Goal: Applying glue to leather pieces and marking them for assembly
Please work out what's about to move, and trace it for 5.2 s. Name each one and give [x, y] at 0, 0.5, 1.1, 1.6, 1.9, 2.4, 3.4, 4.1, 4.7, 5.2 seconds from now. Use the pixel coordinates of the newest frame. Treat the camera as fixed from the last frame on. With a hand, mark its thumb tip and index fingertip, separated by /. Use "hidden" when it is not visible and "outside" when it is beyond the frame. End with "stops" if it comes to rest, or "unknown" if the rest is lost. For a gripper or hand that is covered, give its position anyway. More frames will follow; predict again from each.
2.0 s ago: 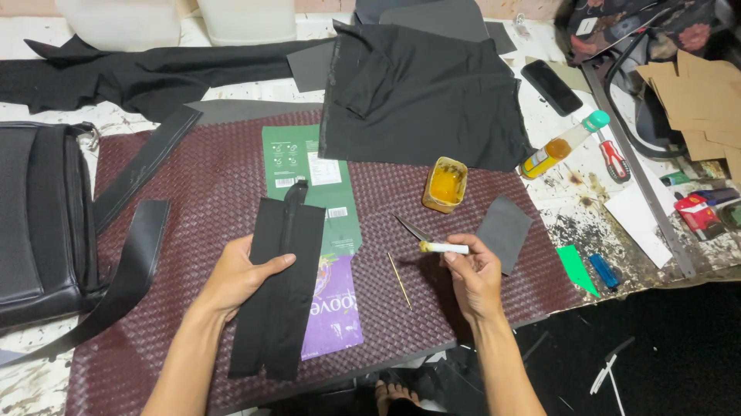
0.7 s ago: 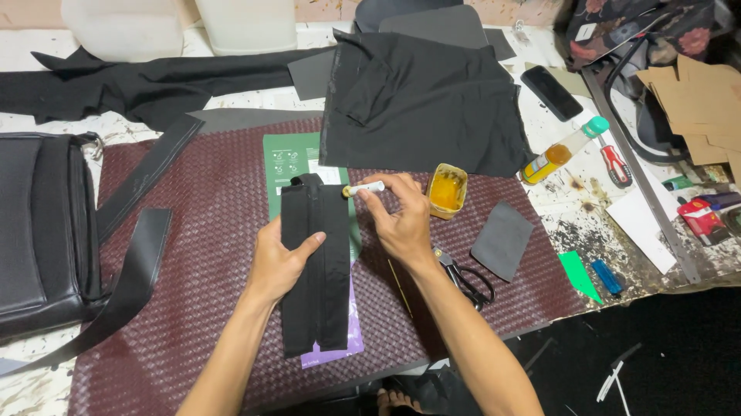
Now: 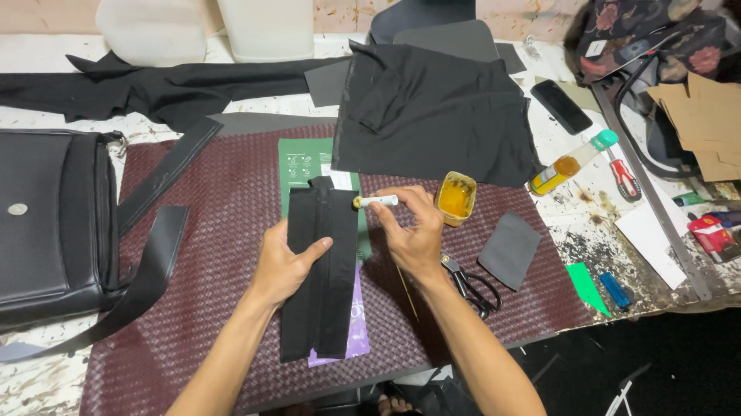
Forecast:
black zipper panel: [320, 272] [319, 275] [319, 278] [318, 279] [318, 275] [304, 276] [277, 285] [316, 275] [313, 288] [312, 297]
white glue applicator: [375, 201] [372, 222] [377, 206] [372, 205] [367, 219] [425, 253] [429, 218] [401, 209] [372, 210] [383, 195]
left hand: [334, 234]/[327, 222] [333, 234]/[327, 221] [339, 240]/[331, 230] [337, 243]/[330, 232] [332, 239]/[325, 227] [314, 237]/[304, 221] [297, 231]/[277, 213] [329, 223]/[321, 216] [325, 238]/[321, 228] [327, 254]/[319, 237]
right hand: [373, 201]/[379, 196] [369, 222]/[375, 216] [374, 207]/[380, 201] [370, 210]/[373, 202] [362, 222]/[367, 214] [421, 255]/[422, 243] [429, 228]/[439, 204] [400, 208]/[405, 198] [371, 213]/[372, 204] [389, 200]/[389, 189]

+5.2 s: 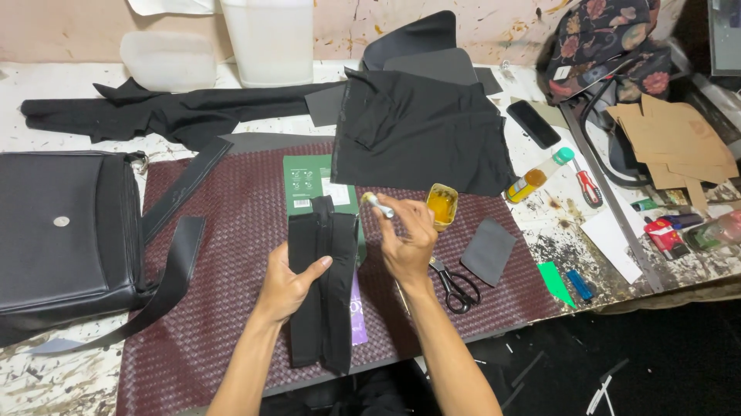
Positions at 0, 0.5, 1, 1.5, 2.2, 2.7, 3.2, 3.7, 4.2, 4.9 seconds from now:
black zipper panel: [322, 289] [311, 281] [308, 260] [312, 257] [337, 261] [331, 251] [331, 245] [331, 249] [326, 245] [312, 243]
white glue applicator: [379, 206] [460, 199] [444, 200] [464, 214] [380, 212] [370, 216] [380, 258] [369, 188] [365, 228] [456, 193]
left hand: [334, 254]/[327, 240] [317, 257]/[306, 228] [297, 244]/[282, 221] [308, 237]/[296, 213] [342, 244]/[329, 213] [339, 237]/[327, 207] [335, 230]/[322, 202] [338, 234]/[326, 206] [331, 229]/[315, 200] [304, 235]/[296, 216]
right hand: [383, 209]/[384, 201] [457, 199]/[462, 192] [444, 203]/[443, 196] [463, 212]/[465, 216] [379, 210]/[381, 203] [369, 217]/[371, 211] [373, 255]/[377, 251] [370, 189]/[370, 182] [362, 230]/[364, 224] [456, 198]/[459, 188]

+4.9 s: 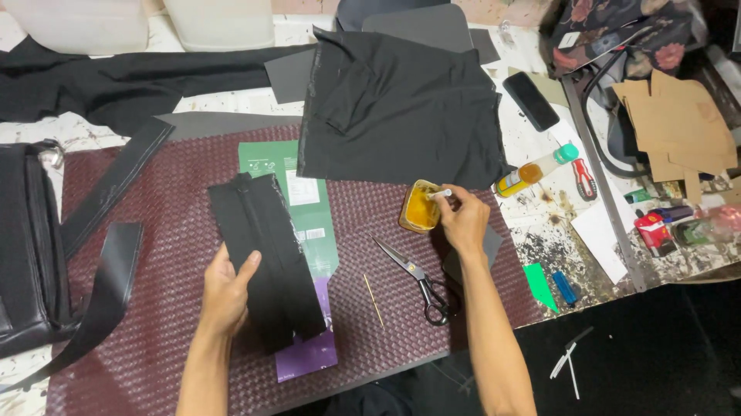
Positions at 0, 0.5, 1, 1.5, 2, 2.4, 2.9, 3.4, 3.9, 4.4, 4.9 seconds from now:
black zipper panel: [267, 261] [263, 260] [261, 258] [276, 257] [275, 255] [273, 253] [271, 253] [271, 251] [254, 248] [250, 247] [249, 246]
white glue applicator: [439, 194] [447, 198] [442, 237] [349, 240] [333, 238] [334, 262] [338, 238] [327, 257] [389, 283] [426, 203] [450, 228]
left hand: [258, 253]/[248, 229] [257, 261]/[248, 232] [278, 277]/[239, 226] [285, 276]/[247, 223] [286, 271]/[249, 218] [289, 266]/[250, 213] [287, 272]/[250, 220] [287, 267]/[251, 217] [278, 264]/[232, 215] [275, 264]/[240, 225] [277, 268]/[236, 226]
right hand: [438, 199]/[442, 188] [444, 199]/[447, 196] [442, 235]/[443, 229] [350, 239]/[351, 228] [331, 242]/[333, 231] [333, 265]/[334, 255] [341, 242]/[340, 231] [326, 261]/[323, 251] [385, 269]/[382, 264] [425, 207]/[427, 198] [448, 232]/[449, 225]

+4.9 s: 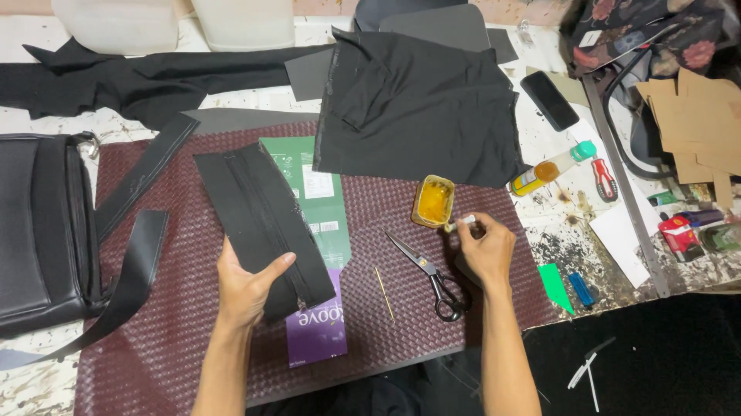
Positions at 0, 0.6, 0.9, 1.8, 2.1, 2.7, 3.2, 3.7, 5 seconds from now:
black zipper panel: [264, 230] [269, 233] [264, 233] [267, 229] [271, 230] [256, 226] [217, 229] [242, 243] [333, 263]
white glue applicator: [461, 222] [356, 256] [347, 266] [368, 253] [345, 249] [349, 286] [465, 263] [409, 250] [380, 170]
left hand: [290, 252]/[253, 211] [297, 253]/[260, 209] [294, 252]/[254, 207] [293, 252]/[253, 210] [301, 256]/[263, 213] [288, 250]/[245, 210] [213, 242]/[185, 213] [262, 264]/[214, 233] [311, 303]/[304, 226]
right hand: [459, 226]/[461, 219] [353, 259]/[356, 246] [344, 268]/[346, 255] [367, 255]/[367, 243] [343, 253]/[341, 241] [347, 291]/[346, 280] [474, 265]/[466, 257] [410, 266]/[415, 262] [360, 236]/[381, 161]

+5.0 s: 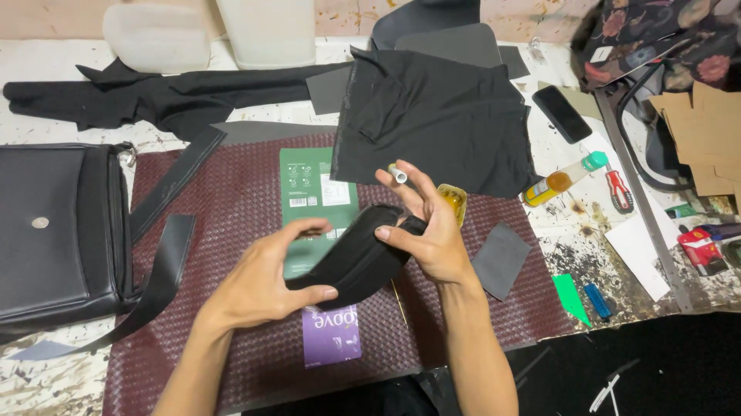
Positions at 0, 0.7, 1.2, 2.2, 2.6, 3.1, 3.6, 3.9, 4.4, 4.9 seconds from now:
black zipper panel: [353, 260] [351, 241] [285, 223] [294, 235] [319, 253] [321, 258] stops
white glue applicator: [397, 173] [445, 148] [457, 195] [469, 228] [414, 194] [384, 185] [383, 205] [389, 193] [397, 183] [418, 185]
left hand: [332, 296]/[326, 225] [338, 263]/[335, 239] [294, 232]/[277, 204] [300, 238]/[284, 202] [319, 255]/[308, 217] [323, 263]/[316, 222] [324, 261]/[315, 221] [325, 263]/[318, 224] stops
right hand: [378, 235]/[398, 166] [431, 200]/[453, 136] [453, 202]/[457, 188] [469, 228]/[474, 221] [420, 194]/[427, 181] [386, 188]/[391, 177] [385, 207]/[389, 194] [388, 197]/[394, 186] [397, 188]/[404, 178] [421, 188]/[428, 180]

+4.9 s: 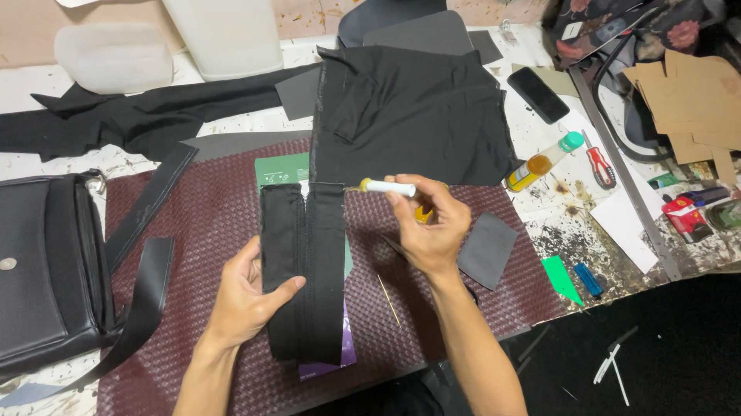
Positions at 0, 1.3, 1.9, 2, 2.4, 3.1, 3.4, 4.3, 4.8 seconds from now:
black zipper panel: [303, 272] [297, 265] [295, 267] [295, 267] [299, 269] [284, 259] [283, 251] [271, 240] [287, 255]
white glue applicator: [388, 187] [380, 182] [357, 191] [368, 182] [363, 182] [456, 166] [430, 189] [455, 211] [365, 211]
left hand: [304, 278]/[295, 239] [299, 270]/[285, 229] [296, 273]/[283, 233] [297, 273]/[283, 234] [300, 273]/[287, 233] [285, 269]/[269, 227] [288, 274]/[275, 238] [283, 261]/[271, 242] [292, 271]/[285, 246]
right hand: [392, 191]/[397, 182] [382, 184]/[386, 176] [357, 195]/[360, 183] [368, 186]/[371, 177] [365, 187]/[371, 176] [455, 167]/[463, 158] [432, 194]/[431, 183] [455, 209]/[459, 208] [370, 213]/[373, 201]

